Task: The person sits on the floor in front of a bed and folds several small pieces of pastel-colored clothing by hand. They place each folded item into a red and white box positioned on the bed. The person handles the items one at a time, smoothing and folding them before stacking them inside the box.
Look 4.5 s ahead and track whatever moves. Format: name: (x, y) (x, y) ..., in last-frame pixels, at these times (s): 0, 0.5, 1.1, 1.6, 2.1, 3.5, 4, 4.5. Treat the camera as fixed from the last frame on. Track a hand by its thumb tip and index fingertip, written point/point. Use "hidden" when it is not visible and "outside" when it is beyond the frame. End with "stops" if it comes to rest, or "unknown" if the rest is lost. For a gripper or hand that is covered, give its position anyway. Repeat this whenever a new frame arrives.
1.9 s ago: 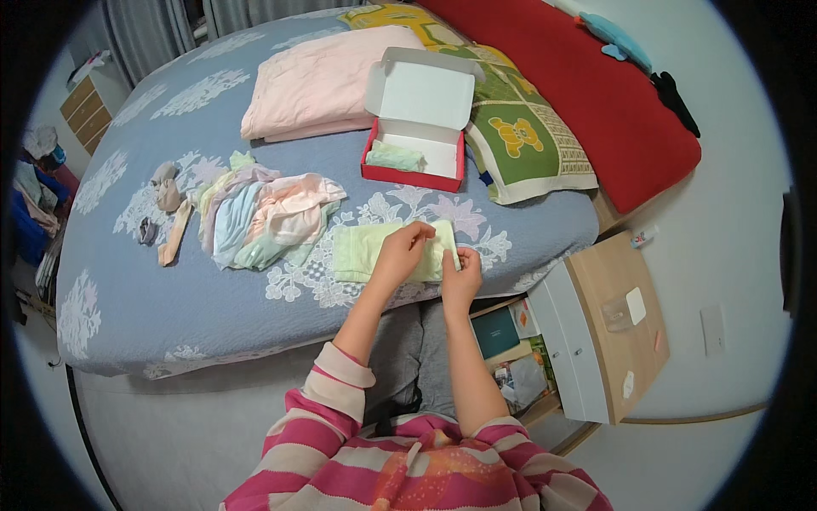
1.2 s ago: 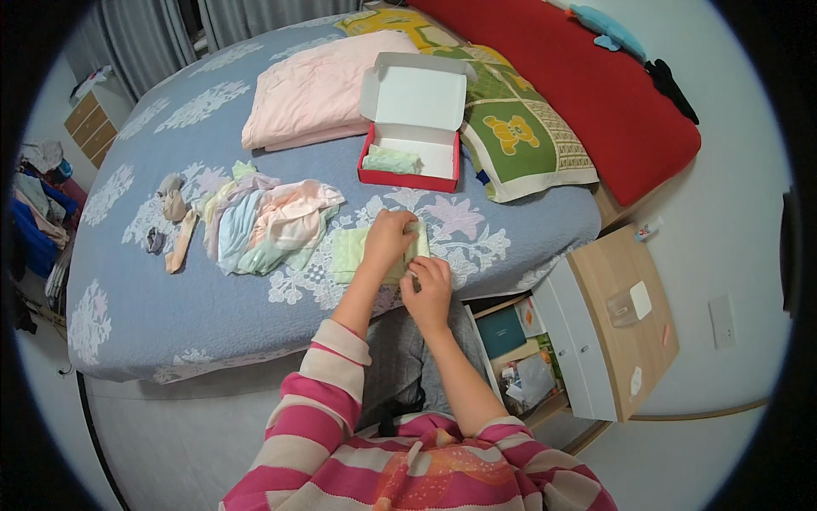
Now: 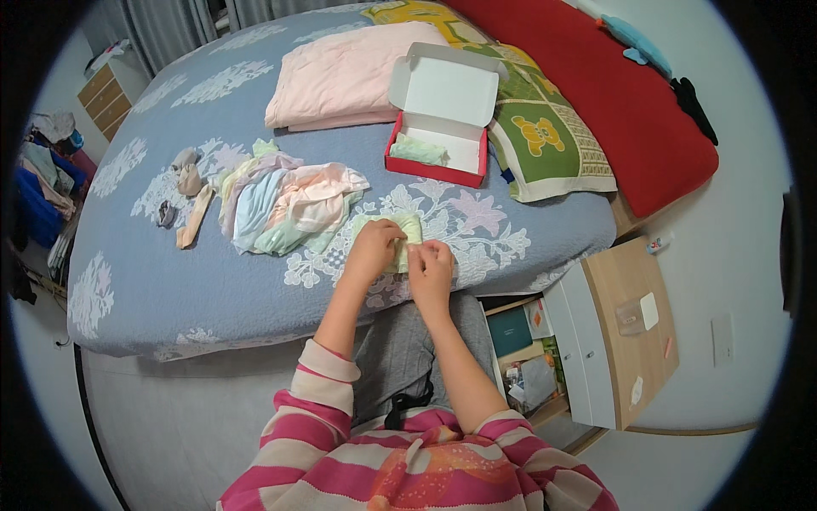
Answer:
light green garment: (398, 240) (383, 243) (400, 238) (406, 236) (409, 229) (393, 233) (388, 234) (380, 250)
left hand: (389, 241)/(402, 233) (350, 234)/(350, 224) (381, 242)/(370, 224) (391, 257)/(392, 250) (413, 272)/(416, 247) (396, 274)/(399, 260) (388, 273)/(391, 264) (365, 242)/(377, 233)
right hand: (409, 252)/(415, 248) (398, 253)/(418, 245) (420, 244)/(432, 222) (428, 240)/(430, 226) (432, 237)/(432, 220) (409, 239)/(412, 224) (398, 251)/(395, 237) (388, 278)/(383, 263)

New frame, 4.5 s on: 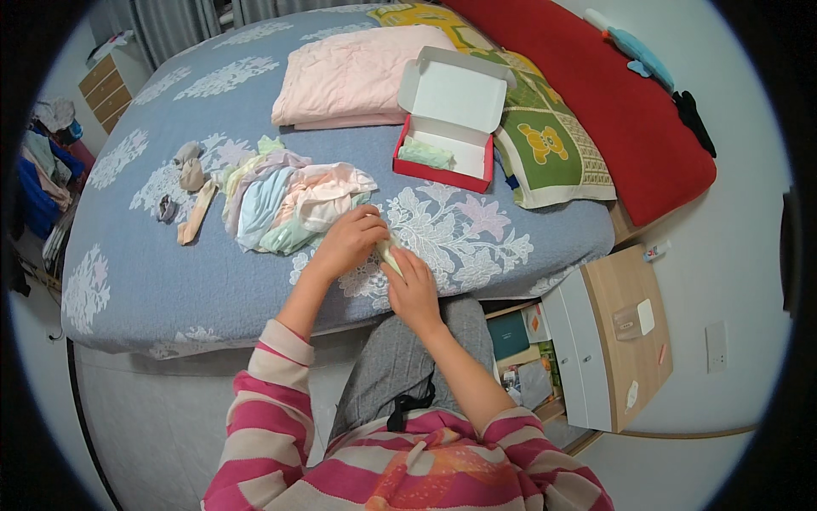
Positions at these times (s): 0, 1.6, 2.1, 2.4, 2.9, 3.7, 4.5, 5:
light green garment: (388, 252) (440, 203) (443, 130) (439, 138) (432, 141) stops
pale pink garment: (331, 190) (331, 190) (331, 190) (331, 190) (331, 190) (331, 190) (319, 188) (428, 219)
left hand: (373, 244)/(386, 235) (432, 205)/(428, 181) (429, 133)/(428, 125) (424, 148)/(425, 141) (418, 159)/(425, 157) (367, 248)/(375, 233) (323, 258)/(302, 233) (410, 244)/(385, 208)
right hand: (395, 280)/(391, 265) (444, 216)/(438, 203) (449, 141)/(443, 128) (450, 144)/(447, 138) (435, 153)/(429, 148) (433, 124)/(427, 128) (325, 169)/(326, 176) (445, 156)/(428, 168)

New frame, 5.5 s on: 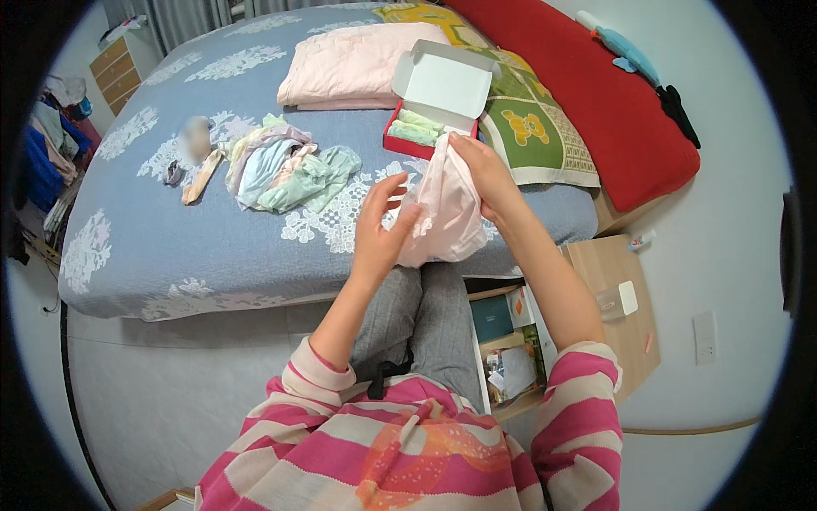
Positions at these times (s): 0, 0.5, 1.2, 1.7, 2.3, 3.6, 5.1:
pale pink garment: (447, 208) (467, 212) (411, 211) (407, 204) (411, 204) (415, 187) (413, 198)
left hand: (418, 207)/(405, 178) (384, 200)/(390, 205) (327, 185)/(330, 155) (381, 132)/(377, 131) (349, 240)/(349, 227) (362, 176)/(367, 188) (374, 166)/(372, 158)
right hand: (452, 135)/(438, 144) (505, 135)/(493, 143) (483, 172)/(474, 159) (469, 196)/(471, 191) (458, 228)/(464, 213) (473, 204)/(464, 214) (463, 195)/(473, 197)

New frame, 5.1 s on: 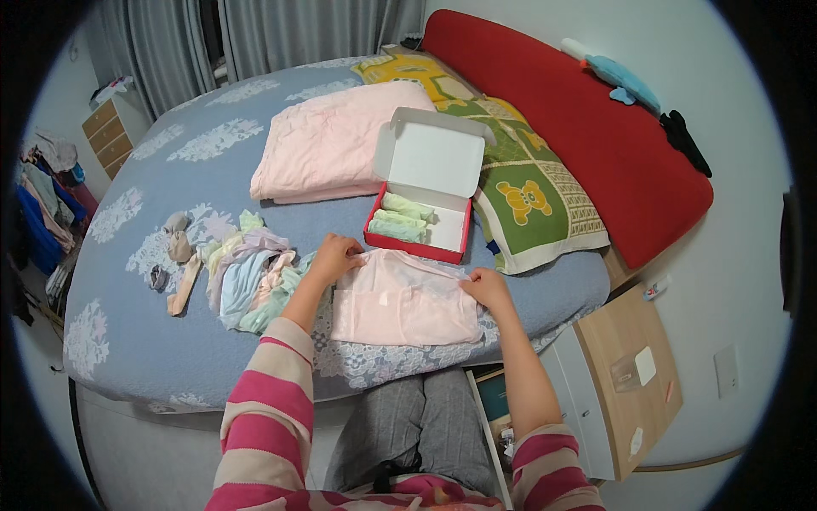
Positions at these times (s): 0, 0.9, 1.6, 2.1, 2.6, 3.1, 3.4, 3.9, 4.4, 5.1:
pale pink garment: (405, 300) (388, 307) (401, 313) (399, 316) (410, 315) (406, 313) (396, 316) (366, 314) (373, 314) (402, 312)
left hand: (360, 263)/(358, 252) (346, 267)/(351, 262) (339, 323)/(343, 313) (340, 320)/(342, 312) (412, 332)/(409, 300) (416, 347)/(420, 318) (339, 326)/(337, 304) (345, 336)/(342, 323) (348, 336)/(348, 323) (435, 352)/(436, 327)
right hand: (460, 284)/(471, 283) (383, 271)/(366, 262) (400, 334)/(395, 324) (440, 322)/(441, 311) (470, 304)/(469, 300) (453, 307)/(467, 310) (456, 302)/(464, 301) (393, 304)/(403, 299) (392, 324)/(394, 305) (470, 306)/(471, 304)

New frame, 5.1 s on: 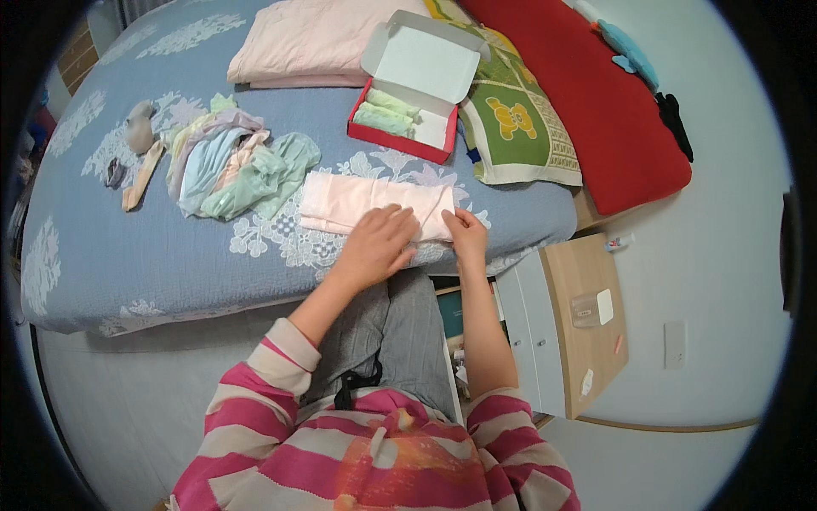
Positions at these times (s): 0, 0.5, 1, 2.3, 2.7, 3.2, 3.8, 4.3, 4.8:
pale pink garment: (377, 206) (368, 203) (367, 205) (354, 204) (358, 206) (348, 203) (342, 201) (326, 199) (326, 199)
left hand: (410, 249)/(415, 222) (392, 244)/(401, 224) (404, 242)/(417, 219) (374, 210)/(385, 197) (330, 225)/(333, 213) (332, 229)/(334, 221) (336, 242)/(348, 228) (337, 252)/(337, 237) (328, 248)/(331, 236)
right hand: (446, 210)/(445, 210) (417, 225)/(422, 218) (420, 230)/(431, 231) (391, 222)/(406, 230) (393, 223)/(409, 226) (373, 228)/(378, 221) (365, 208)/(370, 191) (339, 205)/(341, 196) (341, 205)/(342, 191)

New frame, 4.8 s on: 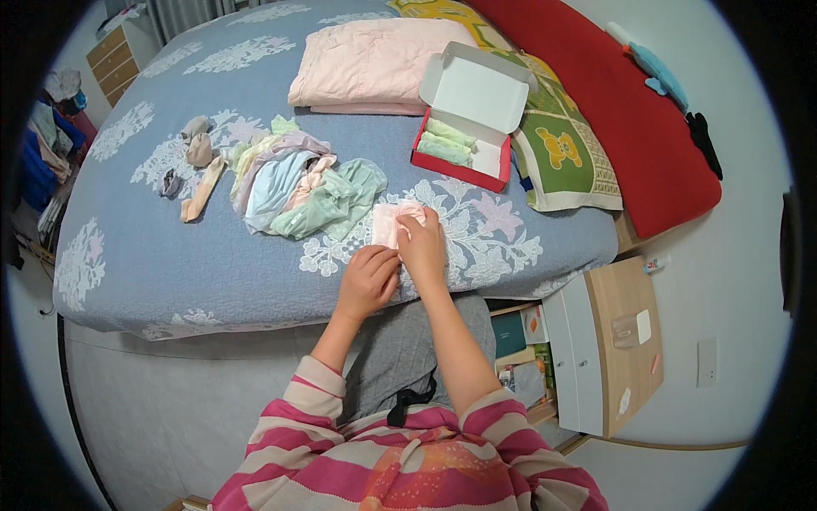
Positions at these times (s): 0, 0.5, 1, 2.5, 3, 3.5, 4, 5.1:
pale pink garment: (392, 224) (384, 221) (382, 220) (476, 222) (508, 138) (499, 130) (492, 132) (448, 133)
left hand: (393, 270)/(397, 258) (365, 259)/(368, 244) (363, 236)/(368, 215) (448, 207)/(464, 200) (436, 136)/(446, 135) (430, 148)/(423, 144) (446, 139)/(448, 132) (440, 139)/(443, 134)
right hand: (404, 229)/(406, 216) (388, 225)/(393, 203) (376, 265)/(379, 238) (478, 229)/(467, 222) (510, 144)/(505, 137) (501, 137)/(495, 132) (494, 140)/(489, 134) (449, 140)/(441, 135)

